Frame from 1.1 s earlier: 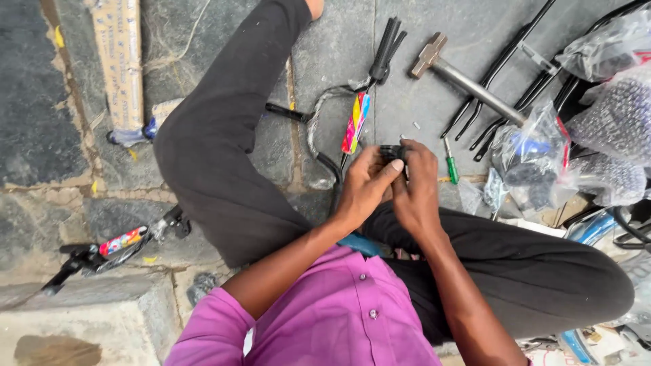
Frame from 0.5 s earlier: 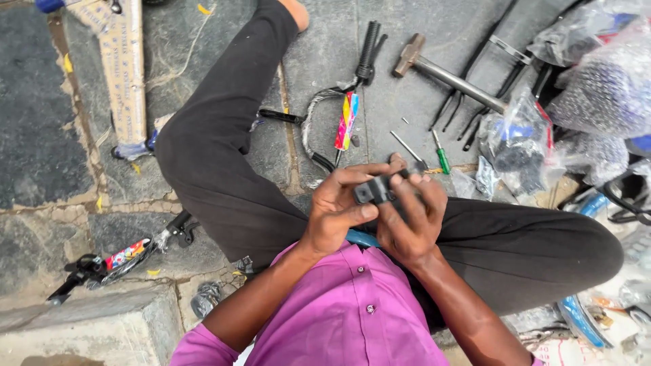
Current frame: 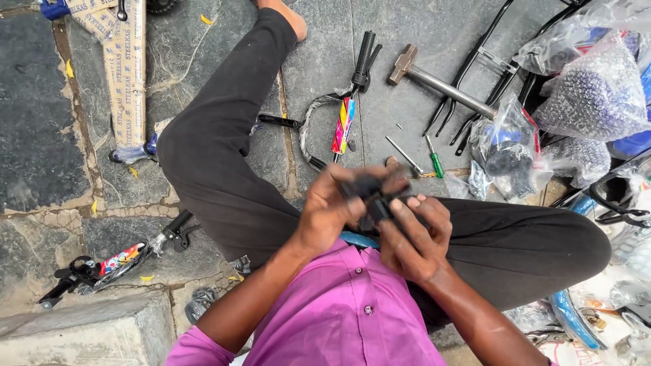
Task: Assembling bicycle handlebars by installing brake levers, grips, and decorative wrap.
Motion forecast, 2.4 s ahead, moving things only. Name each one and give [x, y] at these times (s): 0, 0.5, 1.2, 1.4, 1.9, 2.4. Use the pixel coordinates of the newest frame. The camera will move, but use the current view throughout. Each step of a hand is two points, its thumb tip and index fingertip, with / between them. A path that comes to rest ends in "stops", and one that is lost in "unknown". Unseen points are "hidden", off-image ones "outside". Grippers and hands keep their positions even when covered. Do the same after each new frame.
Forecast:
black plastic clamp bracket: [374, 195] [295, 149] [395, 117] [395, 120] hidden hidden
green-handled screwdriver: [434, 161] [434, 161] [453, 131] [466, 88] hidden hidden
left hand: [361, 202]/[358, 184] [301, 148]/[296, 146] [386, 125]/[394, 110] [387, 130]/[395, 115] [399, 125]/[407, 111] [395, 135]/[396, 124]
right hand: [385, 220]/[381, 217] [413, 144]/[410, 134] [429, 175]/[438, 170] [429, 143]/[435, 141] [412, 119]/[417, 119] [411, 86]/[418, 85]

